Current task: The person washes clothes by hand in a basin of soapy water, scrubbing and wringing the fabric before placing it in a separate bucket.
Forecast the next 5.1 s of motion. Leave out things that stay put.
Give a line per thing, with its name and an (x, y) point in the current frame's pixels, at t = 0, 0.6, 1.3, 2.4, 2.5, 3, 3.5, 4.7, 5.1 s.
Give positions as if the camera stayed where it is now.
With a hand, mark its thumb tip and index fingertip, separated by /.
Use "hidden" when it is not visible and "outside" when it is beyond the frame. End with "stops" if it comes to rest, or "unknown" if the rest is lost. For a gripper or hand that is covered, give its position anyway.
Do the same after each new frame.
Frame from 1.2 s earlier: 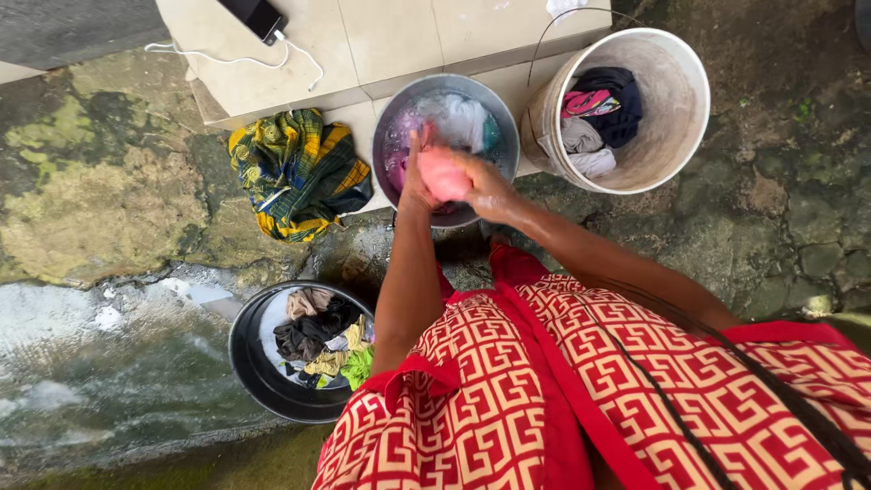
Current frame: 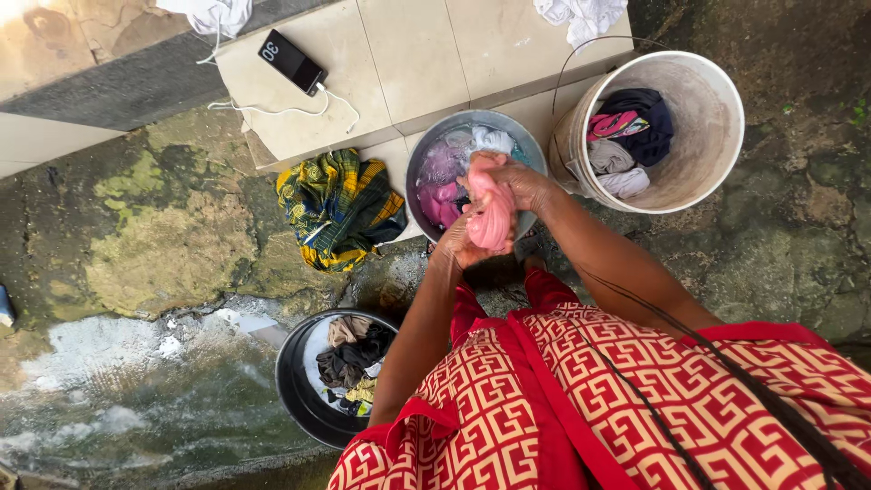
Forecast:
light salmon-pink garment: (491, 207) (474, 175) (493, 183) hidden hidden (531, 183) (624, 131) stops
bright magenta-pink garment: (440, 203) (440, 203) (440, 203) (440, 203) (440, 203) (440, 203) (449, 192) (473, 170) (472, 174)
left hand: (478, 192)/(508, 206) (500, 200)/(480, 201) (467, 163)/(513, 163) (499, 190)/(490, 186) (499, 189)/(487, 185) (528, 206)/(506, 187) (456, 201)/(444, 200) (451, 184)/(440, 184) (463, 206)/(432, 197)
right hand: (484, 176)/(475, 157) (472, 183)/(471, 166) (487, 150)/(460, 105) (454, 152)/(473, 169) (456, 143)/(472, 154) (522, 128)/(528, 142) (572, 140)/(569, 141) (485, 171)/(472, 162) (486, 207)/(482, 180)

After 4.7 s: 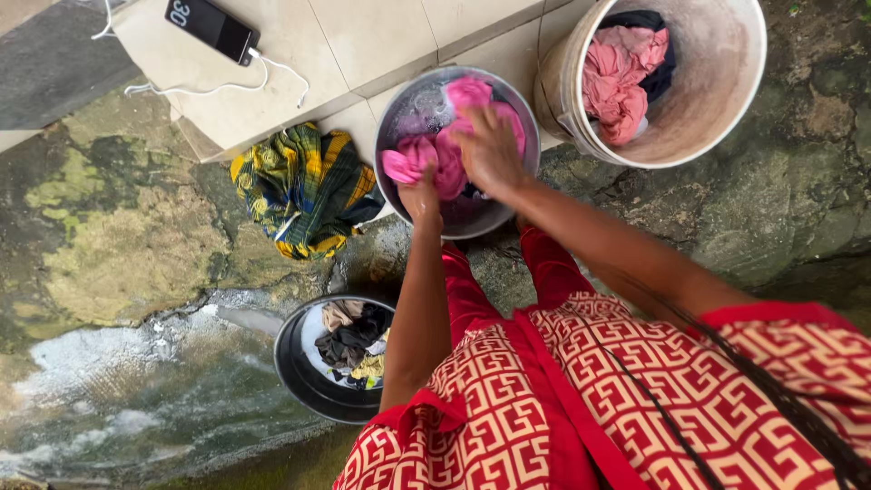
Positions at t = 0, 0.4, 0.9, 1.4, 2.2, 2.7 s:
bright magenta-pink garment: (446, 147) (447, 142) (444, 153) (469, 163) (461, 154) (471, 180)
left hand: (425, 157)/(413, 156) (442, 172)/(407, 167) (443, 166)/(412, 171) (465, 180)/(483, 174) (460, 143)/(486, 142) (469, 184)/(485, 182)
right hand: (461, 141)/(445, 133) (467, 171)/(460, 141) (464, 157)/(467, 148) (480, 110)/(458, 132) (477, 142)/(485, 148) (523, 114)/(456, 129)

